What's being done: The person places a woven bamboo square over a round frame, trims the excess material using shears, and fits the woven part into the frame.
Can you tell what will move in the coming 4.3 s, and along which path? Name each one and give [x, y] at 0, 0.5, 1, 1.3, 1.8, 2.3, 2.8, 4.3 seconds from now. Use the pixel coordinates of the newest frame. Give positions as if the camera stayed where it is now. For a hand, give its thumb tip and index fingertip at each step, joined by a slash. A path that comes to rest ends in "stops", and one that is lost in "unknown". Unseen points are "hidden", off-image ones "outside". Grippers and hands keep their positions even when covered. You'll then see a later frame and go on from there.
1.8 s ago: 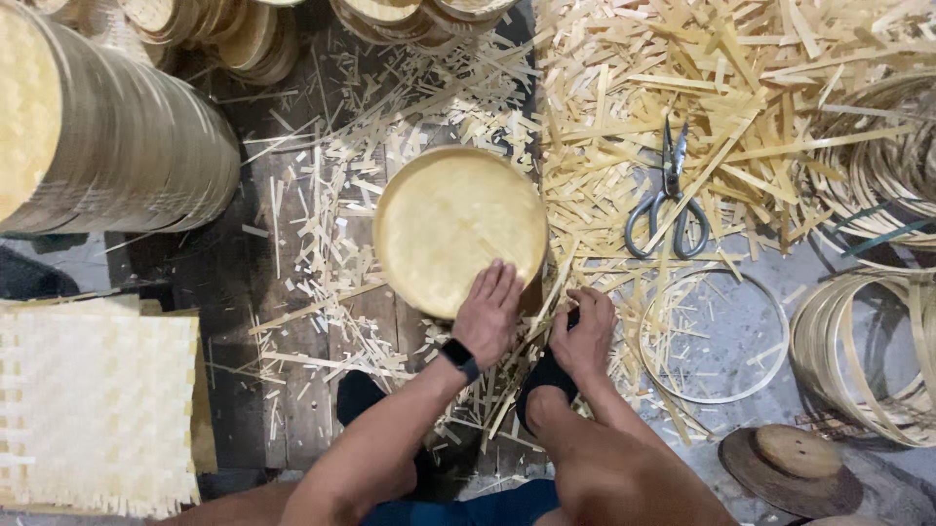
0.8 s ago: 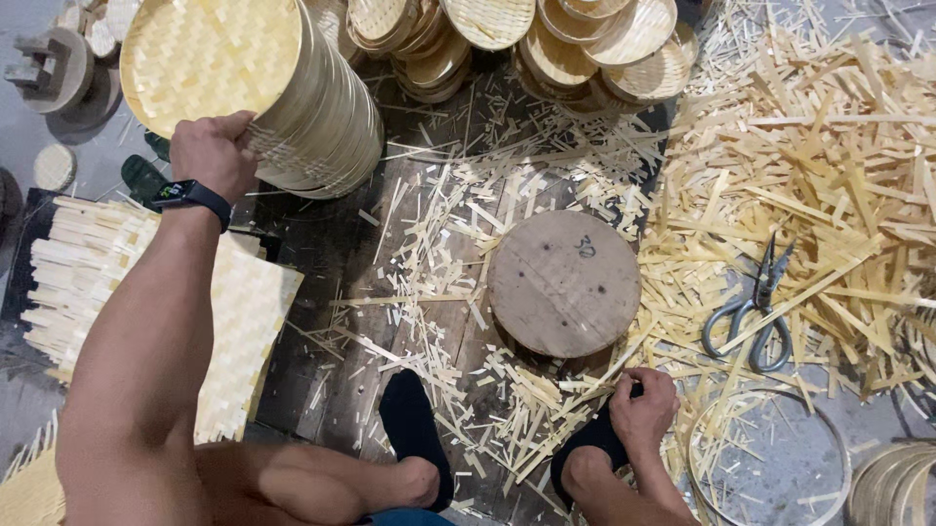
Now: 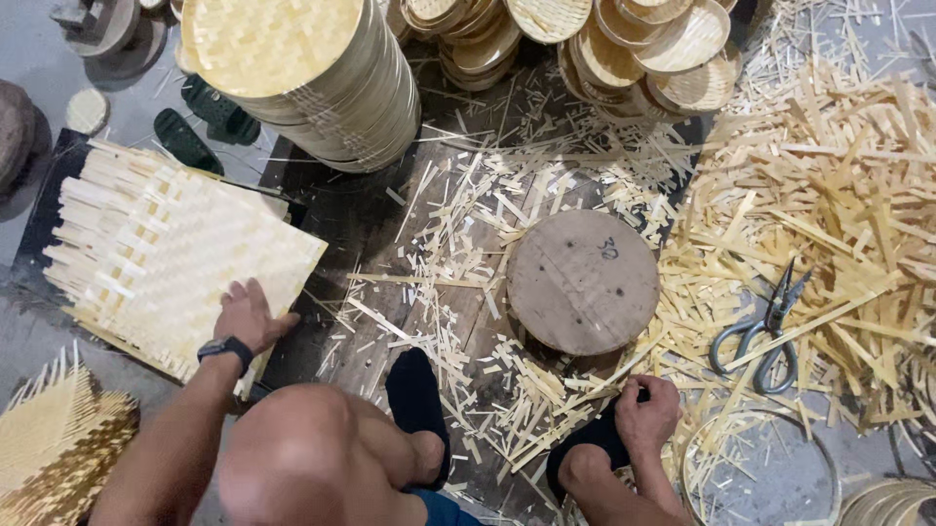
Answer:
pale woven bamboo sheet: [216, 278] [326, 205] [586, 289] [577, 291] [580, 292] stops
thin bamboo hoop: [760, 475] [760, 475] [760, 475] [760, 475] [760, 475] [807, 521] [677, 326] [680, 282]
left hand: [296, 315]/[249, 276] [252, 253]/[264, 244] [553, 359]/[561, 338] [503, 272]/[494, 270] [503, 279]/[492, 268] [505, 241]/[489, 215] [629, 205]/[642, 227] [564, 230]/[566, 268]
right hand: [633, 377]/[636, 377] [628, 372]/[631, 371] [647, 338]/[648, 335] [635, 332]/[637, 331] [685, 390]/[696, 390] [757, 516]/[756, 511] [821, 473]/[804, 440] [935, 355]/[836, 347]

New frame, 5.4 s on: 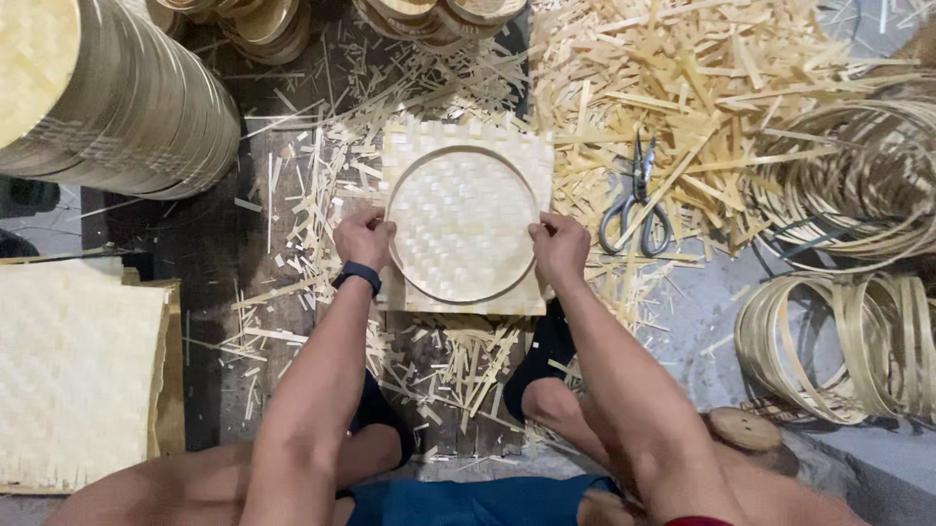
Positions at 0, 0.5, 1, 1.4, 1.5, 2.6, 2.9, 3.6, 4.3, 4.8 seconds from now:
left hand: [388, 222]/[380, 211] [392, 219]/[382, 209] [396, 224]/[388, 219] [396, 224]/[389, 219] [397, 224]/[389, 219] [473, 141]/[463, 154] [472, 142]/[459, 161] [437, 152]/[430, 168] [362, 218]/[353, 216] [371, 206]/[378, 206]
right hand: [535, 224]/[544, 213] [539, 217]/[548, 208] [540, 225]/[550, 219] [540, 226]/[549, 220] [538, 225]/[547, 220] [492, 145]/[491, 147] [511, 141]/[515, 153] [522, 163]/[522, 187] [655, 246]/[667, 246] [522, 236]/[531, 236]

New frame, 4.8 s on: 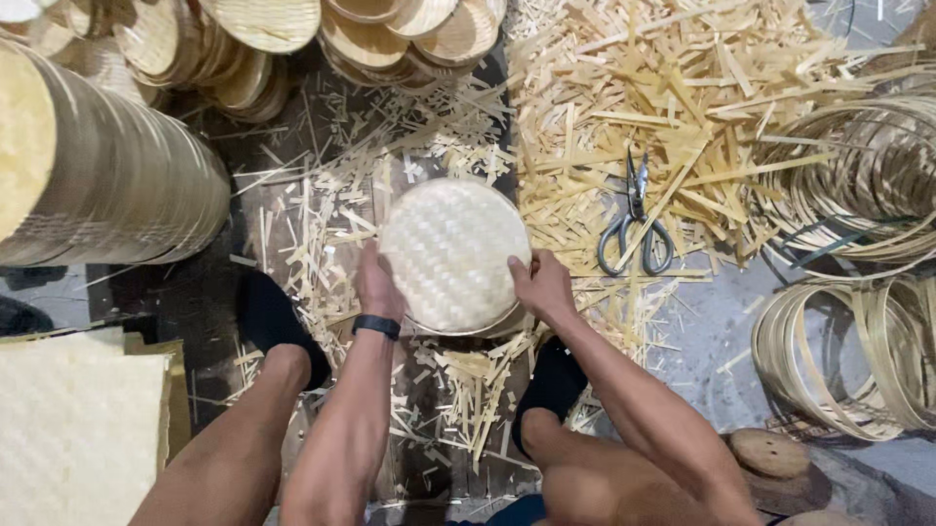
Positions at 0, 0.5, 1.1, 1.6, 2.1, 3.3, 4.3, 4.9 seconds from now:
pale woven bamboo sheet: [453, 254] [463, 201] [474, 198] [473, 199] [467, 201] [465, 210] [462, 239] [418, 255]
thin bamboo hoop: [453, 260] [462, 273] [469, 272] [465, 276] [462, 276] [466, 283] [465, 304] [463, 296]
round wooden mold marked 30: hidden [462, 272] [474, 270] [468, 274] [465, 277] [468, 284] [464, 305] [462, 297]
metal shears: [636, 218] [636, 218] [631, 234] [624, 289] [547, 283] [557, 257] [538, 260] [542, 255]
left hand: [368, 243]/[376, 240] [379, 245]/[387, 254] [509, 289]/[436, 226] [504, 298]/[444, 228] [500, 301]/[440, 228] [504, 293]/[472, 238] [516, 310]/[503, 289] [505, 297]/[461, 260]
right hand: [520, 261]/[531, 259] [555, 263]/[541, 261] [614, 277]/[642, 262] [600, 316]/[605, 315] [530, 303]/[535, 318] [561, 273]/[581, 259] [551, 272]/[568, 260] [562, 264]/[576, 253]

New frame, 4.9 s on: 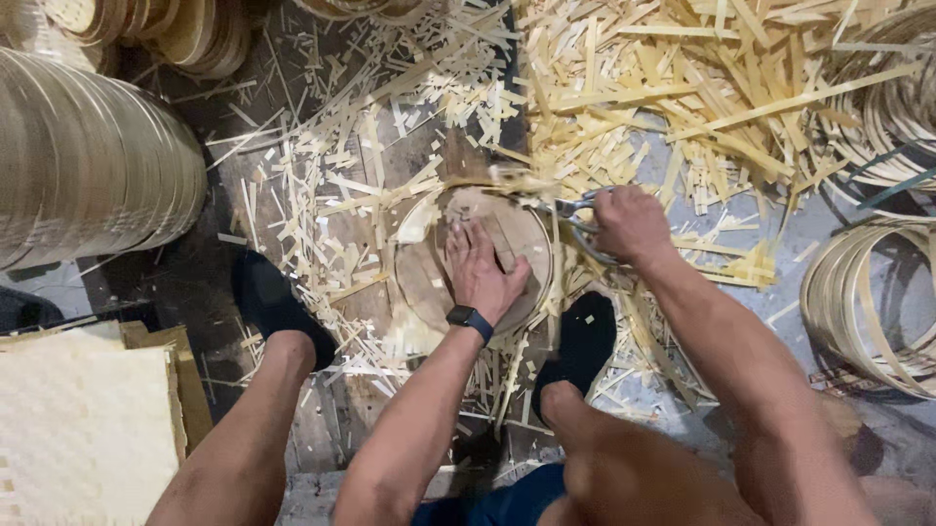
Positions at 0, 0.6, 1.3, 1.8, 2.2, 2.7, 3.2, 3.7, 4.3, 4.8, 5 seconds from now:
pale woven bamboo sheet: [421, 219] [463, 202] [522, 203] [535, 242] [463, 181] [466, 192] [471, 187] hidden hidden hidden hidden
metal shears: [565, 210] [558, 208] [583, 224] [573, 217] [560, 214] [553, 213] [549, 207] [548, 206] [556, 230] [549, 218] [559, 220]
left hand: [522, 261]/[472, 220] [516, 302]/[508, 240] [504, 278]/[496, 242] [513, 252]/[499, 233] [526, 270]/[509, 246] [515, 246]/[445, 222] [518, 269]/[474, 216] [512, 301]/[503, 233] [517, 289]/[510, 239] [514, 301]/[520, 248] [510, 302]/[520, 255]
right hand: [588, 218]/[605, 204] [578, 225]/[603, 199] [604, 233]/[619, 212] [591, 227]/[608, 209] [584, 225]/[601, 209] [576, 226]/[599, 203] [586, 224]/[600, 203] [577, 228]/[593, 200] [572, 260]/[602, 227] [580, 244]/[598, 217] [583, 230]/[600, 216]

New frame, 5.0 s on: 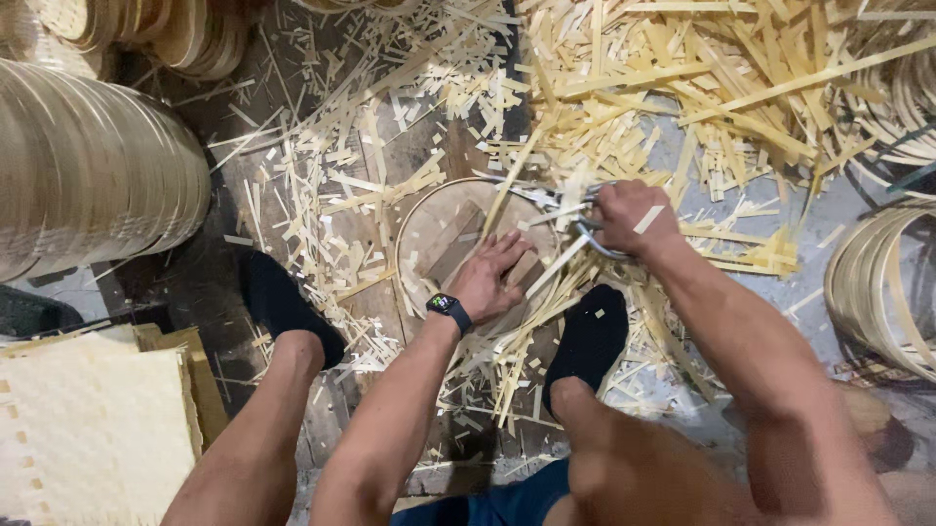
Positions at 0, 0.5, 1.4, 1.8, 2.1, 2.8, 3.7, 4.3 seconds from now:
pale woven bamboo sheet: hidden hidden hidden hidden hidden hidden [521, 223] [478, 199]
thin bamboo hoop: [477, 257] [480, 259] [480, 259] [476, 266] [474, 267] [477, 227] [522, 231] [476, 204]
round wooden mold marked 30: [477, 257] [480, 259] [480, 259] [476, 266] [475, 266] [478, 226] [532, 259] [569, 250]
metal shears: [565, 206] [676, 166] [661, 170] stops
left hand: [517, 291]/[527, 243] [501, 214]/[473, 193] [451, 166]/[450, 175] [405, 245]/[398, 243] [401, 240]/[397, 242] [452, 292]/[458, 289] [470, 271]/[475, 229] [437, 199]/[435, 177]
right hand: [592, 216]/[609, 200] [652, 213]/[688, 191] [574, 215]/[581, 221] [547, 258]/[553, 261] [549, 251]/[550, 256] [541, 262]/[550, 267] [536, 260]/[535, 235] [617, 279]/[600, 218]

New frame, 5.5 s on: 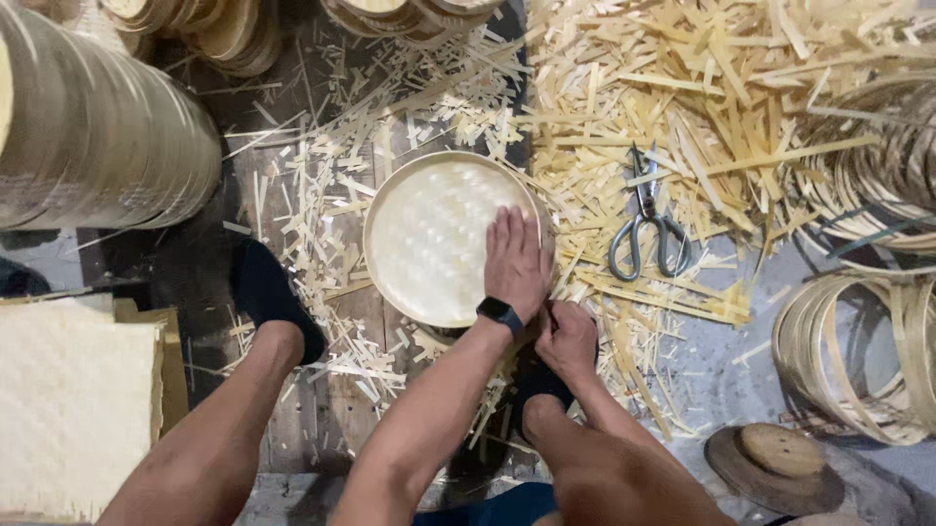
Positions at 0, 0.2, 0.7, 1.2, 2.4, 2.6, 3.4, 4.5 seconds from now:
pale woven bamboo sheet: [453, 240] [466, 193] [103, 43] outside outside outside outside hidden
thin bamboo hoop: [453, 240] [466, 193] [103, 43] outside outside outside outside hidden
pale woven bamboo sheet: [76, 409] [76, 409] [76, 409] [76, 409] outside outside [482, 227] [506, 214]
left hand: [550, 248]/[525, 213] [510, 280]/[511, 249] [91, 179]/[115, 154] outside [14, 423]/[17, 422] [47, 402]/[50, 403] [408, 241]/[393, 236] [489, 311]/[519, 262]
right hand: [547, 307]/[552, 312] [550, 303]/[552, 305] [551, 293]/[555, 289] [555, 289]/[560, 287] [558, 272]/[562, 270] [554, 272]/[559, 269] [558, 253]/[564, 253] [712, 267]/[720, 260]

